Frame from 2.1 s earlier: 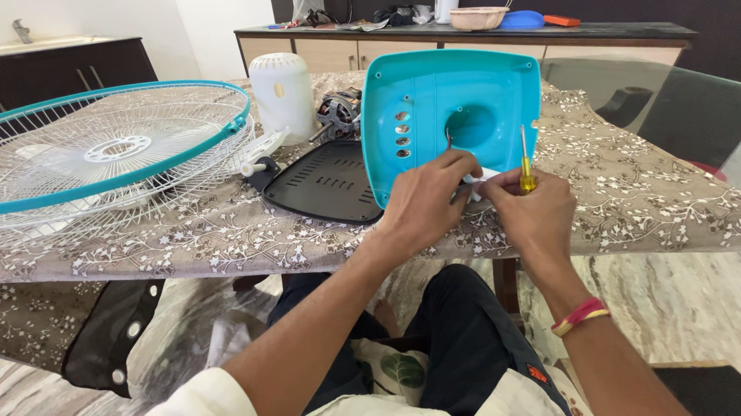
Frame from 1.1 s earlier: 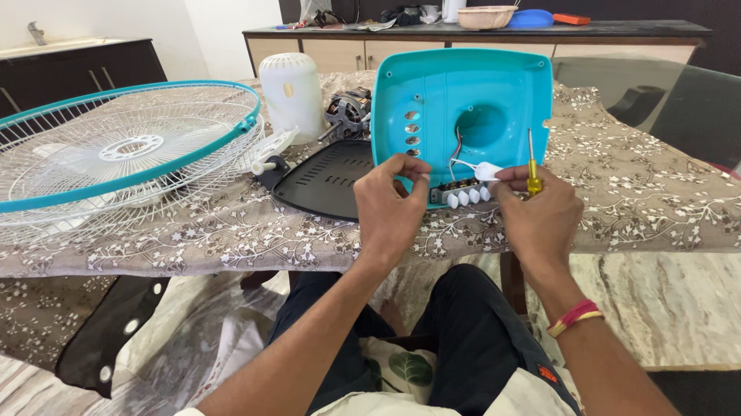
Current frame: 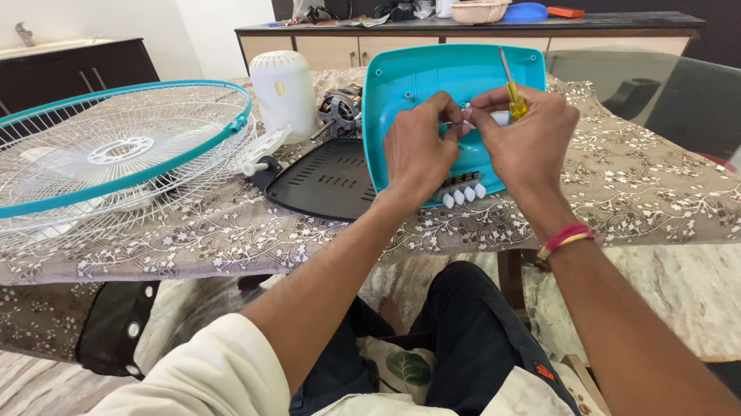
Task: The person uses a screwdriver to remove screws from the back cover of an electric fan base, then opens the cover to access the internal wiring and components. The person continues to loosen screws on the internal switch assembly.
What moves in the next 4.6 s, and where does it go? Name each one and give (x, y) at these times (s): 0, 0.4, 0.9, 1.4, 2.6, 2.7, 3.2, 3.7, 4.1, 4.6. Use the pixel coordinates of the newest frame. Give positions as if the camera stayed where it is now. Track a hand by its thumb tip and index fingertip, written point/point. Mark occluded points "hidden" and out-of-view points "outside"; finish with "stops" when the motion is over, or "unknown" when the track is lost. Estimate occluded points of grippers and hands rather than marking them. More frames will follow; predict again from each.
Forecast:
yellow-handled screwdriver: (513, 91) (516, 85) (513, 81) (508, 78) (514, 75) (515, 74) (507, 97) (516, 102) (516, 103) (510, 79)
white cylindrical capacitor: (489, 118) (474, 119) (467, 116) (464, 116) (469, 114) (469, 114) (478, 144) (480, 158) (479, 159) (478, 124)
left hand: (465, 126)/(454, 119) (460, 127)/(454, 112) (462, 126)/(453, 107) (457, 117)/(449, 114) (461, 106)/(456, 106) (461, 105)/(454, 107) (456, 141)/(455, 122) (471, 149)/(459, 127) (470, 154)/(463, 137) (469, 130)/(452, 105)
right hand: (471, 107)/(475, 101) (472, 113)/(477, 101) (472, 110)/(476, 98) (473, 112)/(470, 100) (471, 102)/(478, 94) (474, 103)/(479, 94) (473, 127)/(478, 117) (482, 136)/(486, 126) (483, 139)/(482, 135) (473, 115)/(481, 101)

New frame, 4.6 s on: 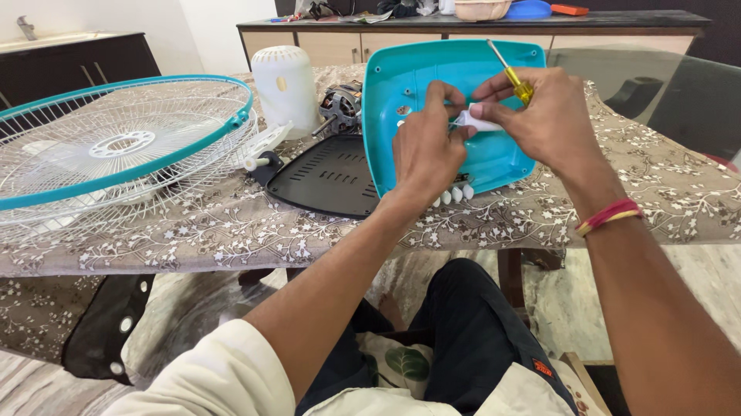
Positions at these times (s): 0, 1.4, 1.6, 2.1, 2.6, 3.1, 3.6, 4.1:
yellow-handled screwdriver: (513, 76) (506, 71) (504, 70) (499, 69) (510, 69) (518, 114) (504, 114) (513, 109)
left hand: (471, 128)/(454, 102) (464, 119)/(446, 91) (465, 119)/(445, 91) (464, 118)/(456, 86) (466, 125)/(461, 101) stops
right hand: (475, 112)/(483, 98) (468, 101)/(474, 96) (467, 101)/(472, 96) (465, 102)/(471, 93) (468, 98)/(498, 88) (511, 120)/(518, 107) (510, 106)/(511, 119) (496, 99)/(512, 98)

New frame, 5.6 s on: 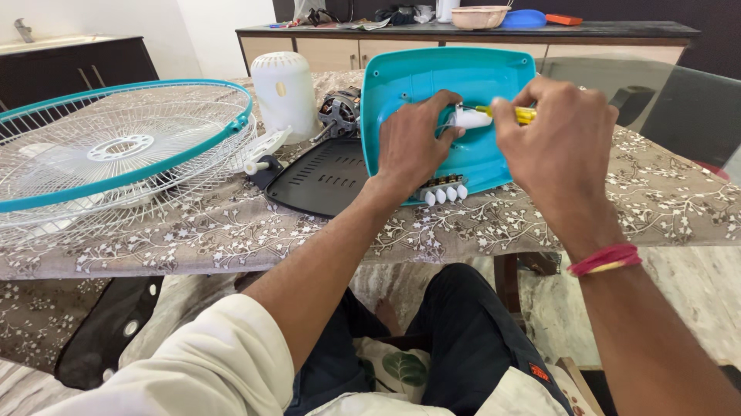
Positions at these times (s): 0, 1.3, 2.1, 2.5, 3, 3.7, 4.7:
yellow-handled screwdriver: (498, 111) (489, 120) (499, 116) (491, 116) (482, 113) (472, 117) (449, 181)
left hand: (463, 132)/(457, 102) (464, 129)/(457, 102) (459, 132)/(456, 105) (461, 128)/(455, 102) (466, 128)/(459, 102) (466, 130)/(459, 107) (377, 149)/(387, 135)
right hand: (500, 99)/(516, 108) (470, 121)/(505, 117) (483, 117)/(507, 120) (487, 129)/(506, 105) (486, 117)/(502, 130) (481, 120)/(496, 139) (452, 208)/(447, 179)

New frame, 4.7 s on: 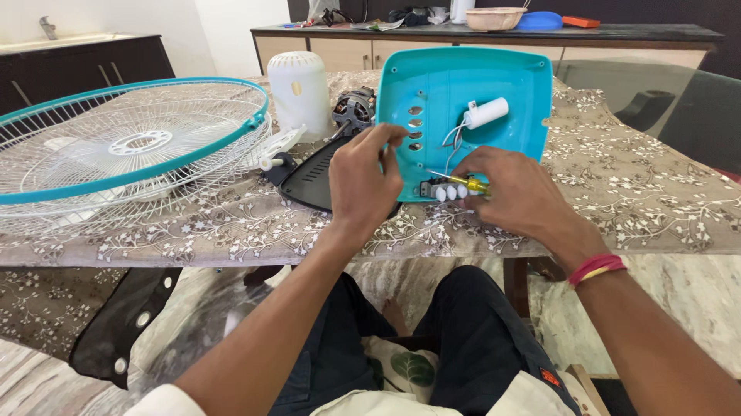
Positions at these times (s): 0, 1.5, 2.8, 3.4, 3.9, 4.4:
yellow-handled screwdriver: (461, 180) (456, 133) (447, 134) (439, 95) (441, 83) (441, 75)
black switch assembly with white buttons: (448, 190) (418, 136) (417, 126) stops
left hand: (391, 147)/(401, 133) (392, 133)/(429, 111) (421, 168)/(401, 125) stops
right hand: (463, 208)/(459, 178) (431, 150)/(434, 135) (416, 148)/(430, 143) (412, 124)/(412, 88) (421, 99)/(421, 90) (422, 94)/(422, 89)

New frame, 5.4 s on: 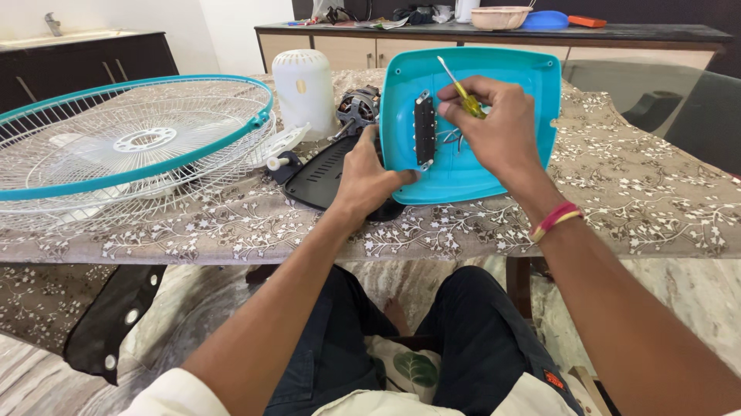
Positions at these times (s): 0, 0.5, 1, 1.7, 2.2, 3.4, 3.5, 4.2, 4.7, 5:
yellow-handled screwdriver: (463, 92) (443, 116) (420, 142) (435, 123) (473, 82) (432, 76) (431, 78) (426, 84) (420, 90) (417, 90)
left hand: (415, 175)/(388, 130) (243, 193)/(244, 188) (237, 198)/(242, 193) (399, 133)/(394, 131) (403, 101)/(379, 85) (422, 118)/(396, 82) (424, 119)/(396, 84) (428, 118)/(396, 85) (421, 121)/(390, 83) (419, 121)/(391, 84)
right hand: (443, 106)/(445, 95) (424, 133)/(424, 125) (403, 161)/(405, 153) (410, 142)/(408, 128) (445, 99)/(450, 92) (429, 86)/(446, 96) (424, 86)/(443, 95) (421, 93)/(444, 101) (429, 99)/(442, 93) (430, 100)/(441, 93)

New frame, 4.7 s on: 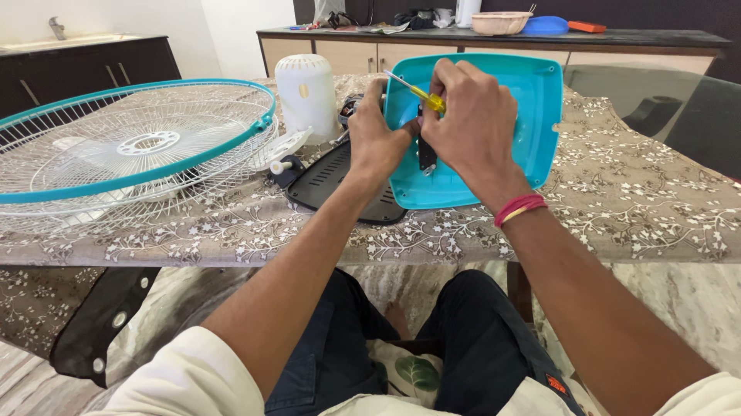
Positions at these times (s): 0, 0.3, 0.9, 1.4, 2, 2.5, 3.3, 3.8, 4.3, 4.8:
yellow-handled screwdriver: (419, 92) (416, 92) (416, 86) (419, 84) (421, 93) (433, 81) (447, 76) (434, 80) (431, 81) (431, 86)
left hand: (420, 123)/(389, 85) (418, 123)/(391, 86) (418, 121)/(393, 88) (423, 120)/(397, 88) (427, 120)/(396, 84) (429, 120)/(398, 85) (430, 122)/(398, 86) (429, 118)/(403, 82) stops
right hand: (428, 101)/(441, 95) (429, 101)/(440, 95) (427, 91)/(437, 93) (420, 91)/(433, 96) (430, 103)/(440, 95) (424, 101)/(442, 85) (431, 96)/(436, 89) (430, 94)/(450, 91) (437, 91)/(454, 96) (438, 90)/(454, 93)

